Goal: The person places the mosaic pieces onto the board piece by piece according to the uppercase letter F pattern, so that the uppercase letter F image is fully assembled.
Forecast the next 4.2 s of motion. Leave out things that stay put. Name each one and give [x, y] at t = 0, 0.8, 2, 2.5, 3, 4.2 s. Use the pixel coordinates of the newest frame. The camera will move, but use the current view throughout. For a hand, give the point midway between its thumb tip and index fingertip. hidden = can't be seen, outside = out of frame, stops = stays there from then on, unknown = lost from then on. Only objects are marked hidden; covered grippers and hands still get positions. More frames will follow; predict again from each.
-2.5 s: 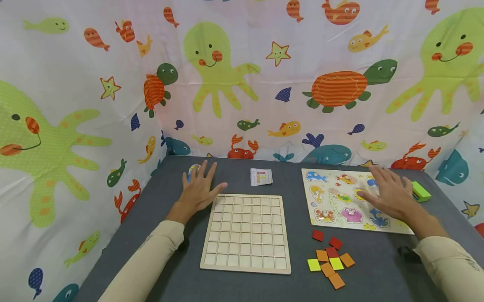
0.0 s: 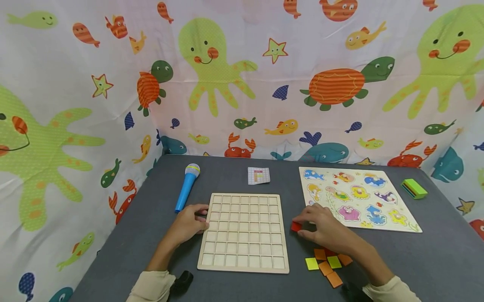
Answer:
red square mosaic tile: [296, 227] [267, 219] [239, 208] stops
right hand: [296, 227] [267, 219] [240, 207] [237, 208] [236, 206] [273, 217]

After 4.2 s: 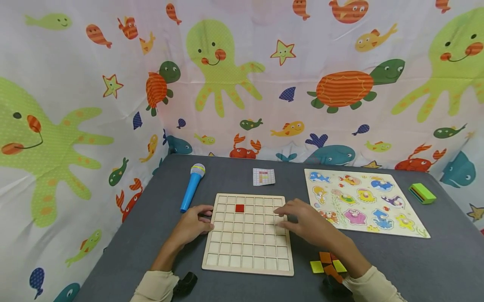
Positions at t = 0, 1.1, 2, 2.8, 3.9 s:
right hand: [278, 219] [321, 220] [336, 236] [335, 242] [338, 243]

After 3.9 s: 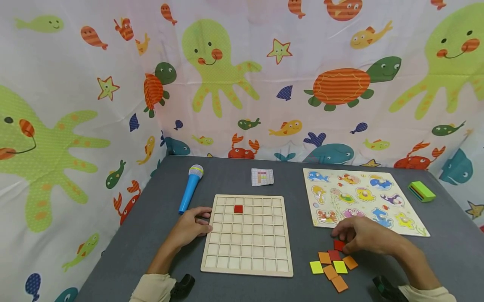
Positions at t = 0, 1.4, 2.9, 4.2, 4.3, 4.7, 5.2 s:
red square mosaic tile: [339, 245] [313, 222] [269, 211] [249, 210] stops
right hand: [338, 243] [314, 222] [271, 210] [251, 209] stops

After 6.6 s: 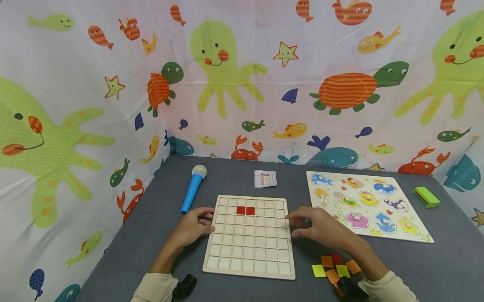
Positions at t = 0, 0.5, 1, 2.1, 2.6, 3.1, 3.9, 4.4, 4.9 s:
red square mosaic tile: [337, 259] [337, 259] [337, 259] [335, 255] [336, 252] [331, 248] [312, 238] [295, 227] [280, 217]
right hand: [290, 224] [311, 233] [330, 243] [331, 249] [334, 250] [330, 247] [311, 237] [294, 226] [279, 217]

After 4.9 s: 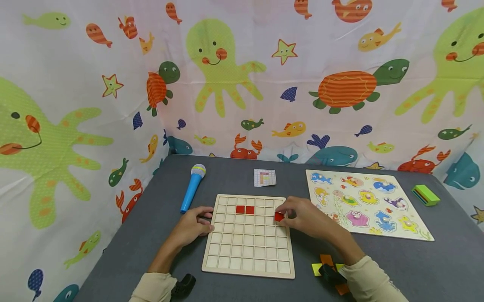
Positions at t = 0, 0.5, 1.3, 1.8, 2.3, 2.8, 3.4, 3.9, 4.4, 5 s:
red square mosaic tile: [279, 216] [267, 212] [259, 211] stops
right hand: [278, 216] [267, 211] [260, 209] [260, 209] [268, 210] [284, 221] [303, 235] [317, 243] [320, 248] [320, 250]

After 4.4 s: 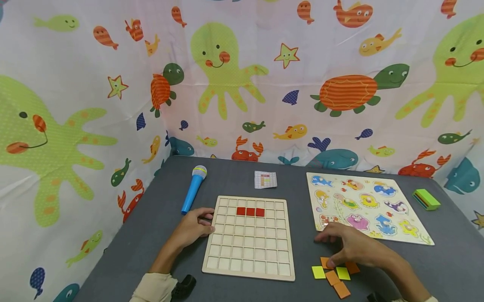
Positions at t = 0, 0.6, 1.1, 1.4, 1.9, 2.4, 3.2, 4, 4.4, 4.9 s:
orange square mosaic tile: [325, 262] [324, 257] [323, 251] [321, 250] [316, 246] [307, 238] [278, 227] [256, 221] [247, 219] [243, 219]
right hand: [320, 250] [320, 252] [321, 251] [320, 249] [315, 246] [306, 239] [277, 227] [257, 220] [248, 219] [243, 219]

